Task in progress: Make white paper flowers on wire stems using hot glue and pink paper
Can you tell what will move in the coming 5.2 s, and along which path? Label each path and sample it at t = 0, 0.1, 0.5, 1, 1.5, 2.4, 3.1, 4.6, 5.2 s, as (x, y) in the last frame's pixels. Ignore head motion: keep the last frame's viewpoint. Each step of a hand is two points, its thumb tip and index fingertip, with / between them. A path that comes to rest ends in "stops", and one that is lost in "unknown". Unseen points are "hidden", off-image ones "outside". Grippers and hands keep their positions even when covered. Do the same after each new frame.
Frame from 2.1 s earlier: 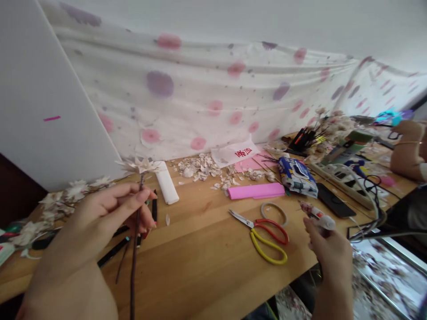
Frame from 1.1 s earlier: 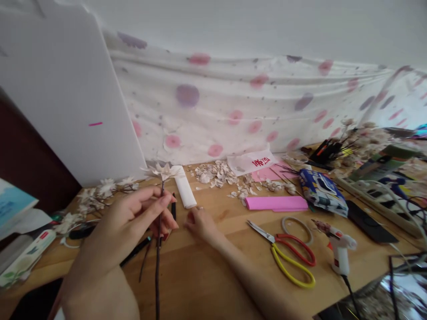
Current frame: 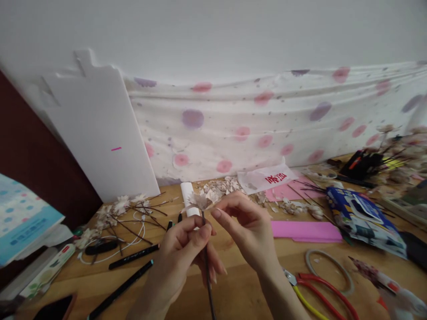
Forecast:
white paper flower on wire stem: (204, 222) (203, 222) (203, 218) (204, 214) (204, 214) (210, 219) (213, 217) (217, 225) (218, 224)
left hand: (213, 223)/(212, 236) (212, 223)/(210, 236) (211, 220)/(213, 233) (212, 217)/(216, 232) (212, 218)/(219, 234) (216, 223)/(221, 240) (219, 224)/(222, 238) (218, 228)/(226, 248) (217, 229)/(230, 251)
right hand: (212, 210)/(215, 214) (213, 208)/(215, 212) (213, 208)/(217, 216) (214, 204)/(216, 212) (213, 204)/(217, 209) (212, 203)/(227, 209) (213, 203)/(234, 207) stops

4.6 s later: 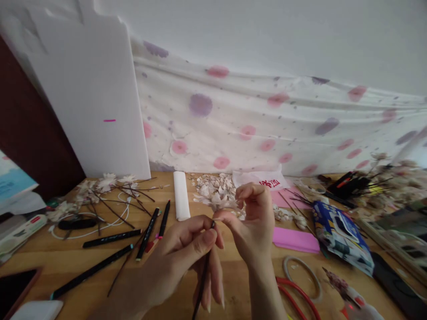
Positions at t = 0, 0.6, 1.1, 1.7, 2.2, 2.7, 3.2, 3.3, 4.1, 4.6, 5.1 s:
white paper flower on wire stem: (214, 222) (216, 221) (212, 222) (196, 207) (201, 207) (191, 197) (189, 196) (188, 197) (187, 197) (191, 194) (188, 197)
left hand: (216, 227)/(220, 249) (215, 227)/(225, 253) (210, 227)/(228, 258) (193, 209)/(201, 225) (203, 213)/(203, 233) (200, 201)/(196, 211) (198, 201)/(193, 211) (200, 202)/(191, 211) (192, 200)/(189, 209) (191, 200)/(191, 207) (212, 205)/(209, 210)
right hand: (214, 202)/(240, 203) (215, 203)/(237, 204) (208, 206)/(226, 206) (236, 216)/(224, 201) (226, 207)/(223, 207) (251, 192)/(244, 209) (233, 201)/(227, 203) (230, 205)/(230, 206) (211, 213)/(220, 218) (232, 198)/(227, 219) (228, 188)/(231, 180)

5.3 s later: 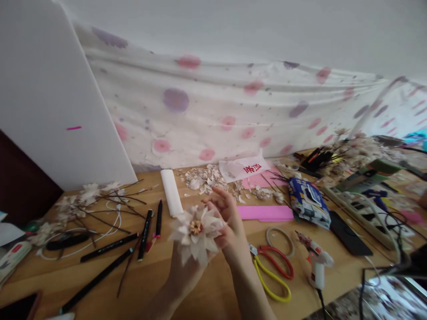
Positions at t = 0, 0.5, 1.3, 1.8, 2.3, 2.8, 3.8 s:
white paper flower on wire stem: (196, 233) (172, 237) (174, 219) (181, 227) (184, 233) (188, 234) (189, 234)
left hand: (228, 238)/(215, 239) (197, 224)/(181, 242) (192, 215)/(196, 218) (178, 215)/(184, 216) (183, 220)/(188, 225) (187, 219)/(191, 220) (187, 221)/(200, 227)
right hand: (210, 202)/(213, 188) (236, 247)/(227, 230) (194, 258)/(189, 275) (197, 265)/(200, 278) (196, 271)/(185, 292) (196, 269)/(186, 293) (203, 265)/(191, 279)

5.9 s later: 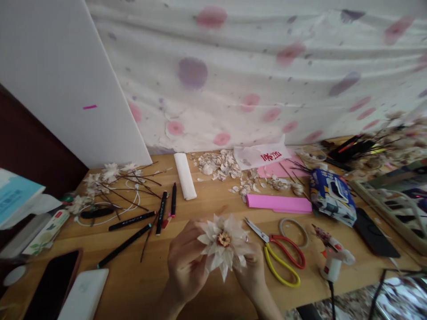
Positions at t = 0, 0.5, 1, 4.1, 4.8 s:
white paper flower on wire stem: (224, 244) (234, 271) (225, 261) (222, 224) (222, 224)
small beige paper strip: (165, 224) (165, 224) (165, 224) (185, 222) (172, 230)
left hand: (221, 243)/(231, 255) (241, 256)/(233, 265) unknown
right hand: (222, 240)/(216, 260) (236, 239)/(227, 252) (232, 241)/(231, 258) (257, 243)/(255, 251) unknown

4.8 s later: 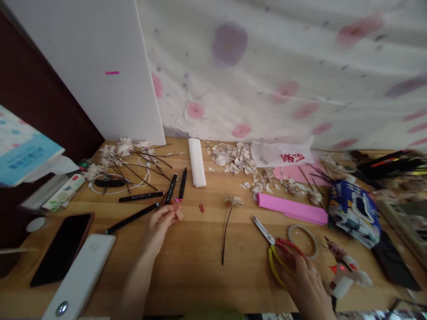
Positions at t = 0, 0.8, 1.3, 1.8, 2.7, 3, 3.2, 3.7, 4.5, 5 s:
red and yellow scissors: (298, 256) (317, 268) (300, 259) (292, 260) (272, 241) (270, 236) (271, 236) (276, 236) (313, 257) (319, 258)
small beige paper strip: (179, 213) (220, 223) (244, 244) (239, 247) hidden hidden hidden (181, 209) stops
left hand: (181, 208)/(181, 210) (216, 216)/(209, 210) (239, 236)/(229, 221) (234, 245)/(227, 232) (185, 215)/(195, 204) (183, 213)/(189, 204) (185, 211)/(191, 206) (220, 216)/(213, 234) (286, 210)/(284, 199) (293, 215)/(291, 205)

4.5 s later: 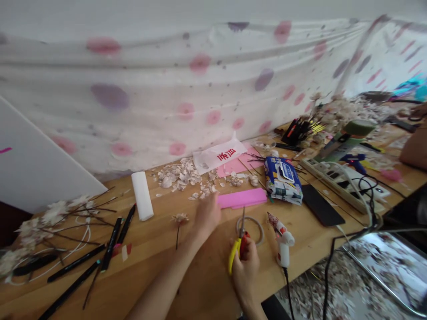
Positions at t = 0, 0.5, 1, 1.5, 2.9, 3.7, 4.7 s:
red and yellow scissors: (240, 240) (246, 237) (250, 239) (167, 258) (154, 273) (162, 275) (168, 273)
folded pink crepe paper: (240, 198) (234, 200) (197, 200) (111, 236) (110, 234) (103, 241) (106, 243)
left hand: (226, 204)/(223, 195) (237, 205)/(235, 196) (198, 195)/(196, 188) (102, 233)/(108, 226) (118, 242)/(112, 236) (122, 249)/(113, 235) (128, 251)/(117, 237)
right hand: (232, 240)/(235, 244) (235, 238)/(241, 239) (238, 240)/(240, 238) (138, 312)/(169, 241) outside/(158, 269) (127, 314)/(164, 285) (134, 309)/(171, 278)

